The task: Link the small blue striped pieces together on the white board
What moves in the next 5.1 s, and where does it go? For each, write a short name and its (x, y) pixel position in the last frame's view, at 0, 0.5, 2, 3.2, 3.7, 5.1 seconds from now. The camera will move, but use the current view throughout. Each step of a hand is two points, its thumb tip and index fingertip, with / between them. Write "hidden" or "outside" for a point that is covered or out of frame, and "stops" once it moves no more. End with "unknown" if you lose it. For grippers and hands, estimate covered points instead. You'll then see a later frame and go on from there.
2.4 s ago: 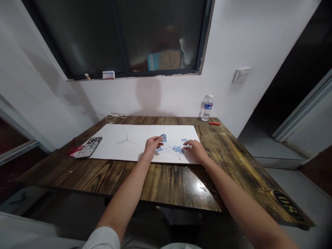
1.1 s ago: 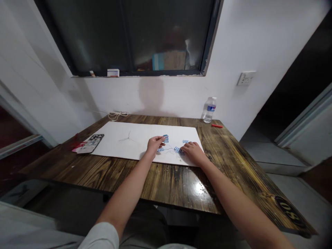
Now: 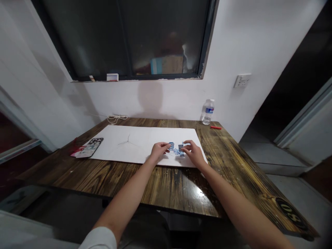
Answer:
stack of blue striped pieces: (171, 146) (174, 148) (166, 141) stops
left hand: (172, 145)/(170, 145) (174, 146)/(173, 147) (166, 140)/(165, 141) (166, 141)/(164, 142) stops
right hand: (181, 148)/(183, 145) (180, 149)/(181, 151) (182, 152)/(182, 151) (180, 153)/(178, 151) (181, 154)/(183, 154) (183, 157)/(183, 156)

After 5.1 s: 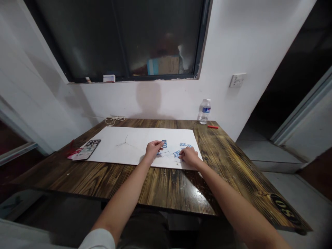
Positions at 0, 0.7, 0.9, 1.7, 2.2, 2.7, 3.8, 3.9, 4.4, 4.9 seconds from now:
stack of blue striped pieces: (164, 144) (165, 144) (166, 144) (172, 148) (171, 148) (167, 145) (171, 148) (172, 149) (175, 153) (172, 148)
small blue striped piece: hidden hidden hidden hidden hidden (185, 155) (178, 152) (177, 152) (176, 153) hidden
left hand: (165, 142)/(163, 143) (166, 143)/(164, 144) (166, 143)/(165, 144) (172, 147)/(171, 148) (171, 146)/(170, 147) (168, 143)/(166, 144) (172, 147)/(170, 148) (173, 148)/(171, 149) (176, 153)/(174, 153) (173, 148)/(171, 148)
right hand: (180, 157)/(180, 156) (179, 156)/(179, 156) (176, 154)/(177, 153) (175, 150)/(178, 153) (179, 147)/(179, 148) (182, 161)/(183, 155) (179, 151)/(181, 146) (177, 152)/(180, 145) (176, 152)/(178, 145) (180, 148)/(180, 145)

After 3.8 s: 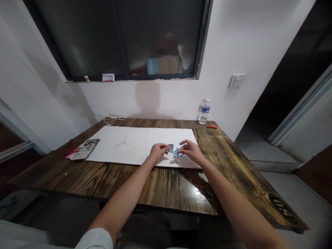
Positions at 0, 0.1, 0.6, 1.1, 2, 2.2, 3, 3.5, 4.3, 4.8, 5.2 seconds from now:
stack of blue striped pieces: (171, 148) (172, 149) (174, 152) (171, 148) (162, 141) (162, 142) (172, 148) (173, 148) (162, 140) stops
left hand: (172, 147)/(170, 148) (172, 148)/(171, 149) (175, 152)/(174, 153) (172, 147)/(171, 148) (162, 140)/(161, 141) (163, 141)/(162, 142) (172, 147)/(171, 148) (174, 149)/(173, 150) (162, 140)/(161, 140) stops
right hand: (178, 151)/(180, 145) (177, 152)/(179, 144) (175, 152)/(178, 145) (179, 148)/(180, 144) (180, 155)/(181, 156) (179, 152)/(181, 154) (175, 149)/(176, 152) (173, 150)/(176, 152) (177, 162)/(179, 163) (179, 161)/(180, 161) (178, 161)/(182, 162)

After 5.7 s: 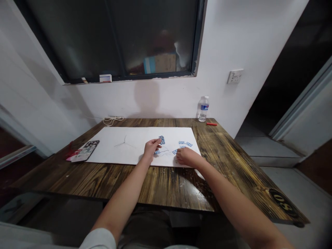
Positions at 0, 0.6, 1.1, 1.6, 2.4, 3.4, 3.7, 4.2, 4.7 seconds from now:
stack of blue striped pieces: (162, 140) (162, 140) (161, 139) (168, 145) (172, 148) (164, 142) stops
small blue striped piece: hidden hidden hidden hidden hidden (176, 151) (178, 154) (181, 157) (180, 156)
left hand: (162, 140)/(161, 140) (162, 139)/(161, 140) (161, 139)/(160, 140) (169, 144)/(168, 145) (172, 147)/(172, 149) (164, 141)/(164, 142) stops
right hand: (179, 160)/(180, 159) (178, 156)/(178, 155) (180, 151)/(177, 152) (177, 146)/(177, 147) (174, 148)/(177, 151) (177, 152)/(174, 151) (180, 157)/(177, 155) (182, 158)/(182, 156) (182, 157)/(183, 155)

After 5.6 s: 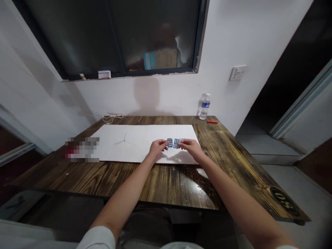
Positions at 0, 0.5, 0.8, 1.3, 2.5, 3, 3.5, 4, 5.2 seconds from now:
stack of blue striped pieces: (170, 142) (174, 146) (174, 145) (166, 139) (166, 140) (169, 141) (173, 144) (168, 143) (155, 135)
small blue striped piece: (183, 145) (183, 145) (183, 145) (183, 145) (184, 154) (177, 151) (175, 145) hidden hidden
left hand: (170, 142)/(169, 143) (174, 146)/(173, 148) (174, 145)/(173, 147) (166, 139)/(165, 140) (166, 139)/(165, 141) (169, 141)/(168, 142) (173, 145)/(172, 146) (169, 141)/(168, 143) (155, 135)/(154, 136)
right hand: (178, 143)/(178, 145) (175, 146)/(179, 149) (177, 143)/(180, 147) (188, 143)/(187, 142) (186, 153)/(185, 152) (179, 150)/(179, 150) (175, 145)/(178, 148) (175, 146)/(176, 148) (175, 152)/(173, 151)

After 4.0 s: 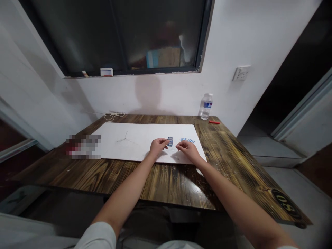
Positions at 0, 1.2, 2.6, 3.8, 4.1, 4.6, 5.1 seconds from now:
stack of blue striped pieces: (170, 142) (156, 134) (158, 134) (175, 145) (168, 139) stops
left hand: (170, 141)/(169, 142) (156, 134)/(156, 134) (158, 135)/(157, 135) (174, 145)/(173, 146) (167, 138)/(166, 139) stops
right hand: (176, 146)/(177, 148) (176, 151)/(174, 150) (181, 147)/(179, 146) (176, 145)/(179, 147) (181, 146)/(181, 146) (179, 153)/(177, 153) (179, 153)/(176, 151)

